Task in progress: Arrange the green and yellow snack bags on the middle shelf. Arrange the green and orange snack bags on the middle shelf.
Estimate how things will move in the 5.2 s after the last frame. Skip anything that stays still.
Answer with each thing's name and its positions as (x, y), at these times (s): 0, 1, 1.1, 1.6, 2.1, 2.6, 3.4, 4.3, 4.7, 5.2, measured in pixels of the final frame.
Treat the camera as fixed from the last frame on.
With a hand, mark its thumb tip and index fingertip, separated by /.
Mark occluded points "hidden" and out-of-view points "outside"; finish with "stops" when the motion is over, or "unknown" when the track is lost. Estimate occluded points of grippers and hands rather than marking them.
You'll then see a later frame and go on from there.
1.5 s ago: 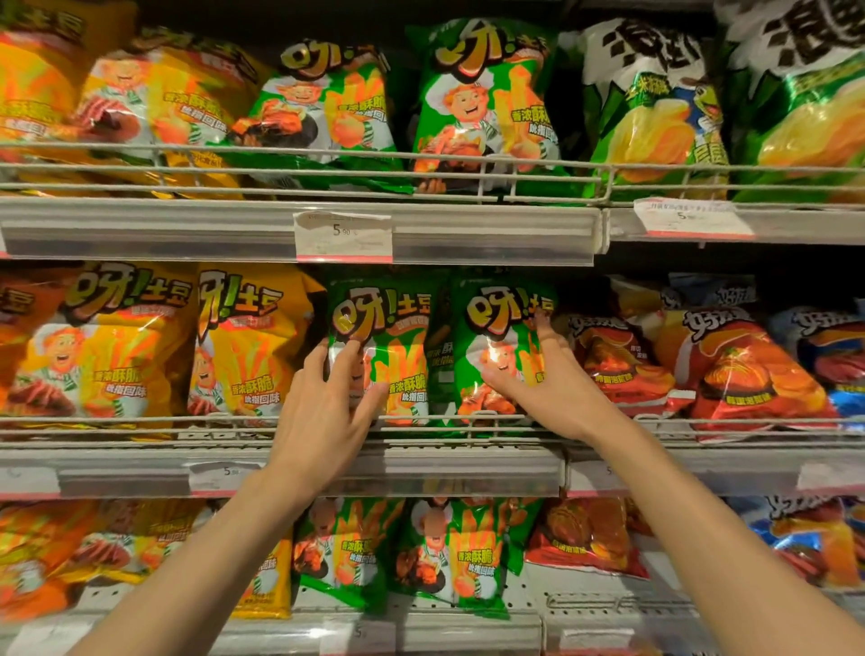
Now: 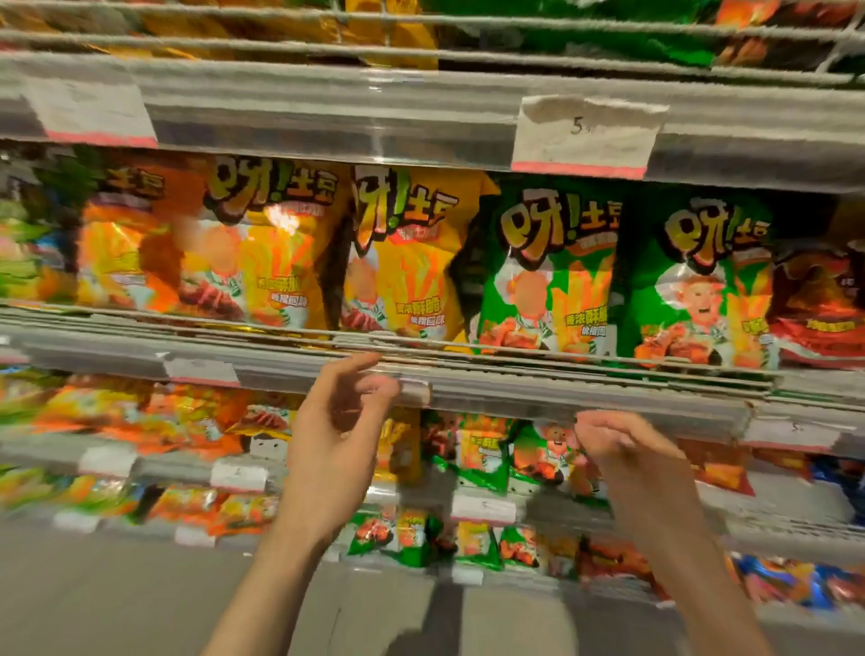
green and white snack bag with frog: (32, 237) (32, 237) (32, 237) (32, 237) (32, 237) (32, 237) (32, 237) (8, 212) outside outside

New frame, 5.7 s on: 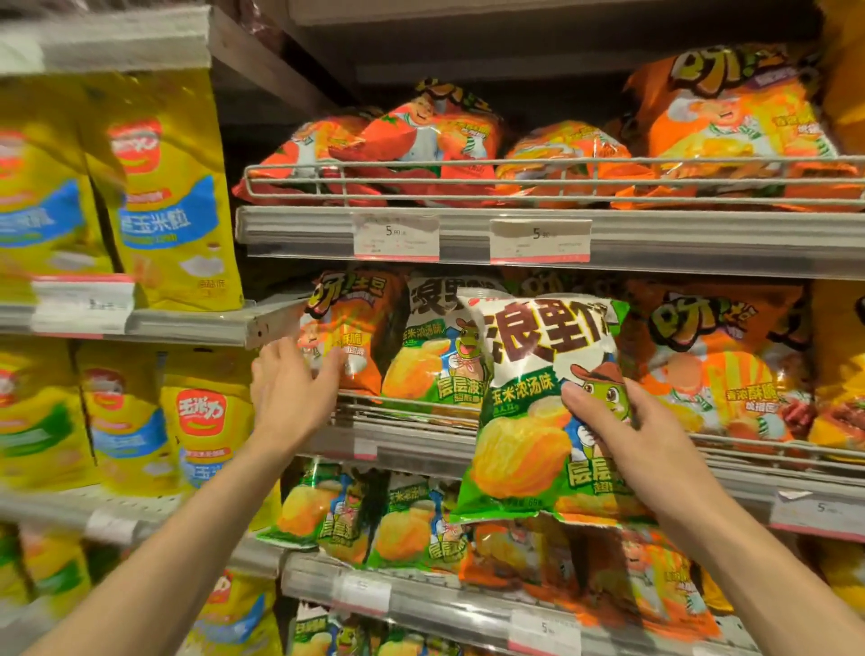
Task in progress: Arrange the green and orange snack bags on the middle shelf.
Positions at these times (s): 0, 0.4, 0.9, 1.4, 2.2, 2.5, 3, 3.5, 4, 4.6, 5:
green and white snack bag with frog: (543, 406) (518, 401) (512, 400) (523, 405) (717, 427) (721, 426) (702, 429) (643, 425) (433, 364) (366, 338) (364, 329)
orange snack bag with chef: (346, 331) (352, 331) (370, 327) (350, 335) (574, 345) (592, 351) stops
left hand: (335, 349)/(297, 338) (337, 344)/(298, 357) (342, 312)/(320, 316) (311, 332)/(293, 350) (565, 357)/(522, 363) (576, 358)/(547, 349) (544, 382)/(549, 361) (638, 425)/(598, 383) (420, 373)/(380, 342) (349, 329)/(336, 310) (347, 314)/(319, 291)
right hand: (572, 390)/(567, 376) (541, 385)/(536, 374) (538, 381)/(533, 373) (550, 384)/(545, 376) (773, 408)/(742, 399) (776, 408)/(751, 403) (755, 408)/(745, 393) (675, 402)/(662, 388) (535, 387)/(543, 355) (484, 395)/(489, 361) (474, 388)/(488, 343)

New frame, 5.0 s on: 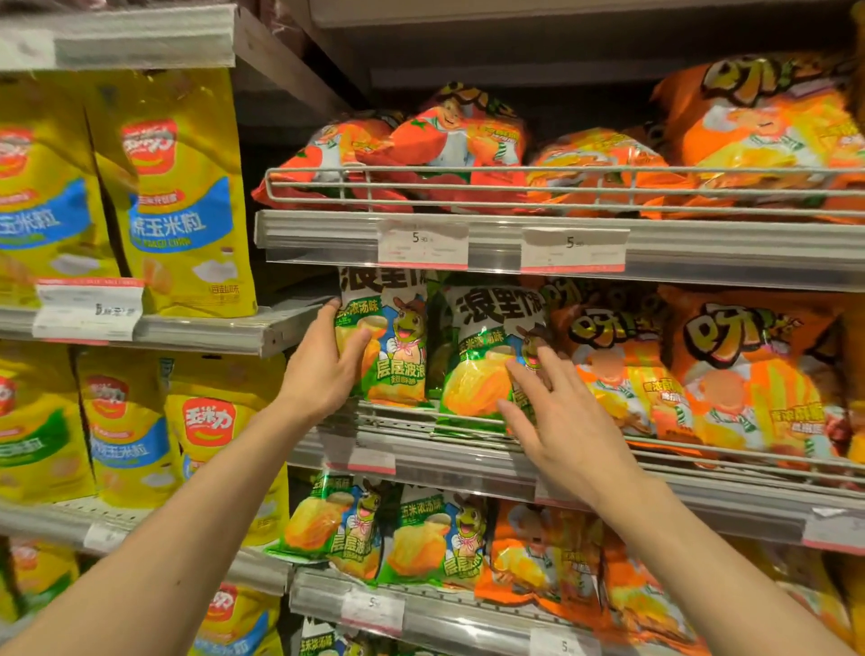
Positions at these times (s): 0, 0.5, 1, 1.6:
left hand: (368, 323)/(337, 299) (348, 350)/(338, 326) (408, 357)/(393, 325) (415, 371)/(400, 337)
right hand: (501, 401)/(513, 354) (477, 390)/(522, 344) (565, 385)/(599, 352) (569, 387)/(598, 365)

